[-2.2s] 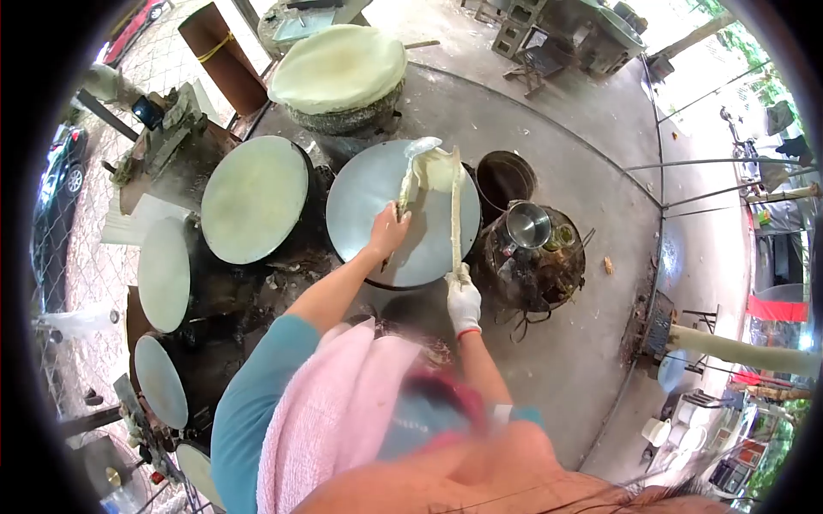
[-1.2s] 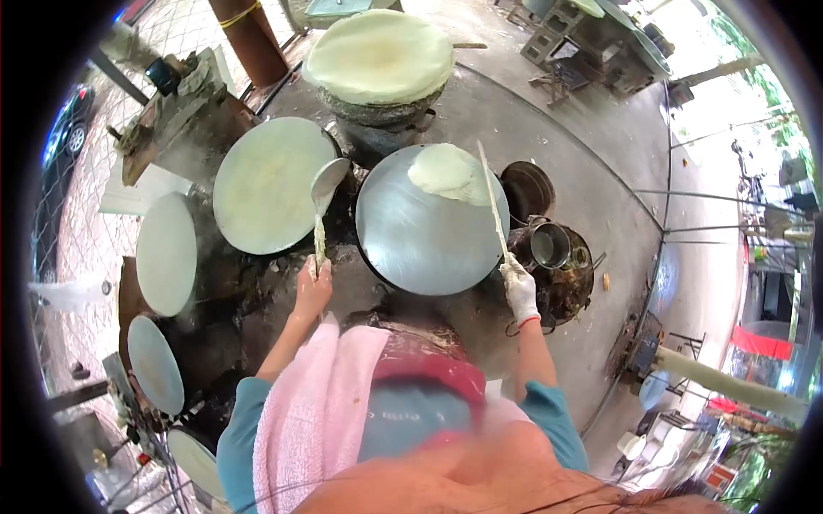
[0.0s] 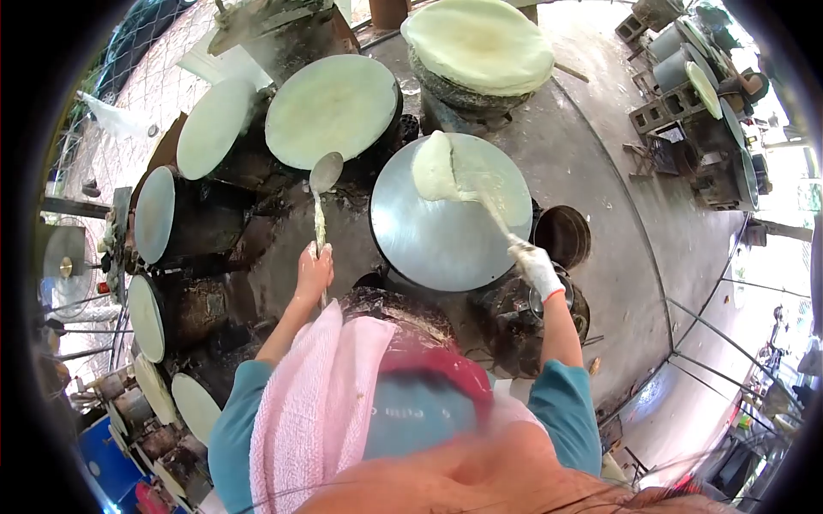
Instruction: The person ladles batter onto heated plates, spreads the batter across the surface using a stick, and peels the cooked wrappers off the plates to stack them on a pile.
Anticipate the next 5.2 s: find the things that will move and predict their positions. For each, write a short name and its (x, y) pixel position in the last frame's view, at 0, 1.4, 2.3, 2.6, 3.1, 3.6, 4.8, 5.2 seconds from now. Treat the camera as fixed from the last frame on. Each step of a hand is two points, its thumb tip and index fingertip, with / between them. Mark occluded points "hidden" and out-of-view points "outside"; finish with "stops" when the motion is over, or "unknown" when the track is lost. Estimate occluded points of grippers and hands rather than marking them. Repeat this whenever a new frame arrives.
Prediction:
metal ladle: (319, 217) (313, 231) (278, 236) (290, 259) (301, 269) (329, 266) (410, 253) (290, 200)
long wooden spreading stick: (495, 216) (422, 237) (442, 266) (462, 262) (500, 220) (500, 282) (432, 253) (449, 280)
left hand: (330, 246)/(328, 257) (299, 265)/(298, 255) (277, 276)/(278, 278) (297, 297)/(296, 301) (308, 303)/(308, 306) (333, 301)/(331, 306) (419, 247)/(413, 250) (276, 210)/(281, 222)
right hand: (511, 249)/(509, 241) (399, 272)/(391, 275) (424, 293)/(415, 301) (458, 309)/(461, 313) (508, 280)/(527, 268) (472, 327)/(475, 317) (410, 308)/(406, 308) (443, 317)/(451, 304)

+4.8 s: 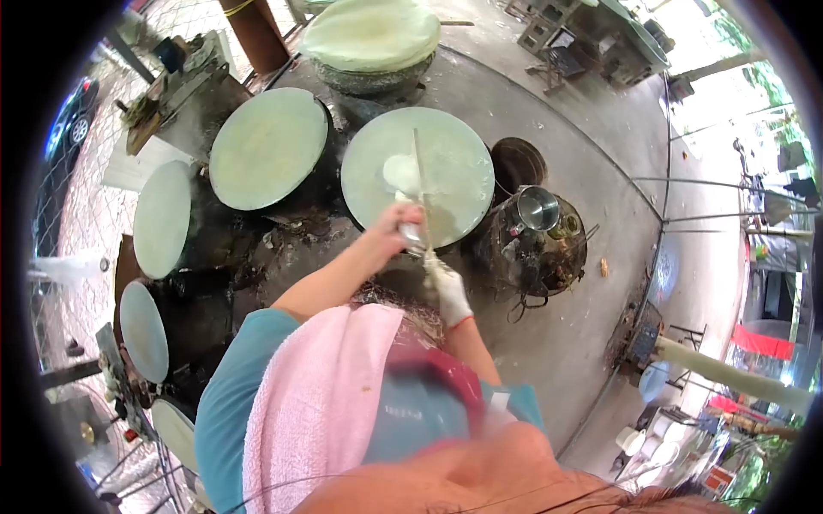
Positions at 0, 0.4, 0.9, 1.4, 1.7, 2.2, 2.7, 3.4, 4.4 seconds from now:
metal ladle: (406, 209) (285, 196) (123, 225) (92, 312) (116, 327) (117, 383) (142, 400) (152, 406) (160, 408)
long wooden spreading stick: (423, 206) (449, 223) (185, 186) (130, 251) (116, 295) (132, 312) (131, 337) (130, 336) (122, 325)
left hand: (412, 201)/(408, 205) (274, 215)/(286, 217) (125, 226)/(129, 226) (95, 314)/(100, 312) (116, 321)/(121, 325) (123, 380)/(125, 382) (148, 401)/(153, 403) (156, 404)/(161, 406) (163, 402)/(167, 404)
right hand: (430, 263)/(425, 267) (461, 256)/(462, 244) (215, 226)/(221, 210) (150, 264)/(153, 255) (132, 293)/(132, 282) (140, 318)/(144, 314) (137, 339)/(141, 336) (135, 325)/(139, 324) (122, 302)/(125, 302)

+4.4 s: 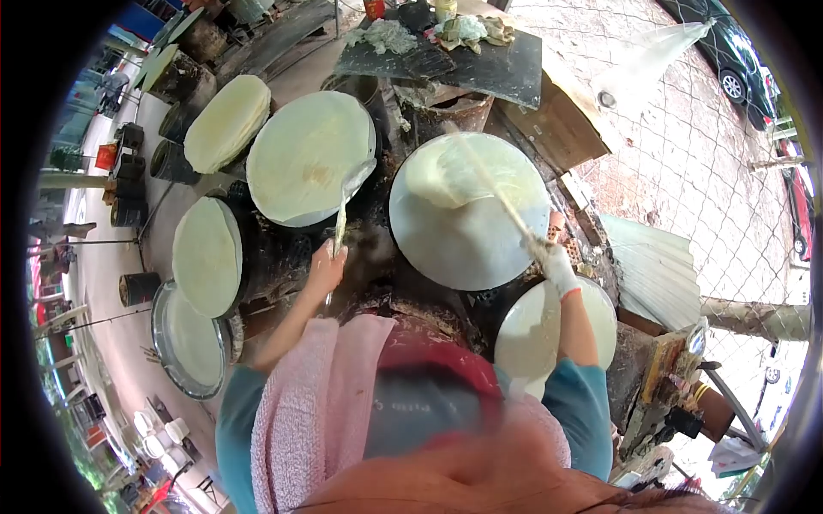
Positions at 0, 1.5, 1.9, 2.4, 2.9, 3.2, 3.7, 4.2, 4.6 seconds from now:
metal ladle: (341, 225) (279, 234) (287, 250) (311, 280) (311, 288) (306, 290) (350, 289) (436, 215) (424, 247)
long wooden spreading stick: (504, 199) (434, 252) (458, 249) (501, 251) (531, 209) (496, 200) (513, 285) (480, 272) (473, 276)
left hand: (345, 249)/(339, 255) (275, 264)/(275, 262) (287, 283)/(286, 280) (319, 312)/(320, 315) (321, 318)/(322, 322) (316, 320)/(319, 324) (357, 320)/(358, 326) (441, 225)/(437, 232) (433, 260)/(431, 264)
right hand: (527, 245)/(526, 241) (409, 273)/(409, 273) (438, 296)/(441, 298) (488, 304)/(488, 303) (535, 247)/(554, 237) (509, 261)/(520, 240) (496, 324)/(483, 333) (484, 329)/(481, 320) (455, 319)/(454, 310)

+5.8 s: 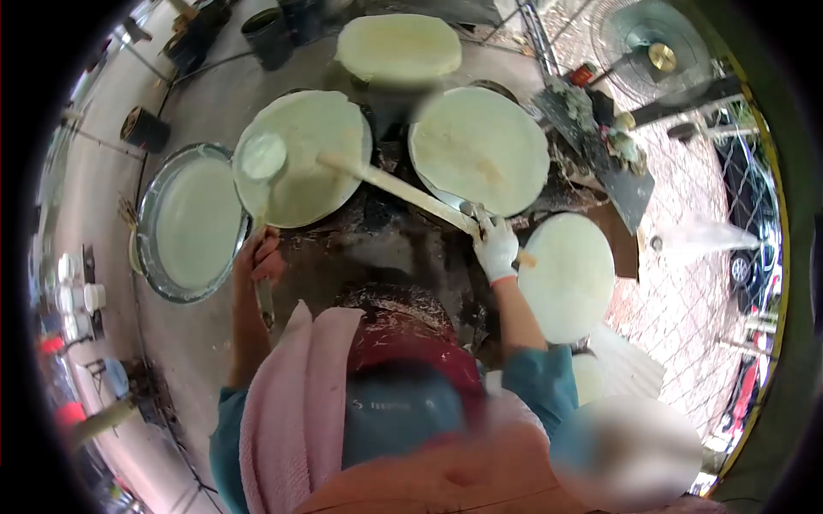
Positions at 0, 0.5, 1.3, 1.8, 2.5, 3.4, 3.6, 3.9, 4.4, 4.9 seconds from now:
metal ladle: (261, 216) (214, 336) (131, 317) (126, 274) (132, 230) (148, 222) (148, 233) (175, 243) (210, 246) (181, 305)
long wooden spreading stick: (418, 199) (417, 104) (203, 189) (249, 115) (278, 61) (326, 57) (322, 60) (265, 85) (246, 236) (234, 324)
round pale wrapper with browned spot: (478, 150) (474, 121) (274, 157) (267, 156) (286, 152) (397, 42) stops
left hand: (256, 229)/(273, 231) (216, 352)/(222, 342) (133, 326)/(138, 322) (124, 289)/(131, 282) (130, 243)/(136, 240) (144, 234)/(152, 232) (146, 245)/(155, 249) (175, 259)/(178, 263) (209, 249)/(213, 254) (181, 300)/(183, 304)
right hand: (477, 230)/(480, 207) (504, 120)/(504, 104) (226, 189)/(230, 169) (277, 155)/(286, 136) (311, 105)/(319, 87) (353, 54)/(355, 49) (350, 58)/(355, 51) (291, 120)/(299, 102) (252, 292)/(268, 277) (257, 372)/(264, 363)

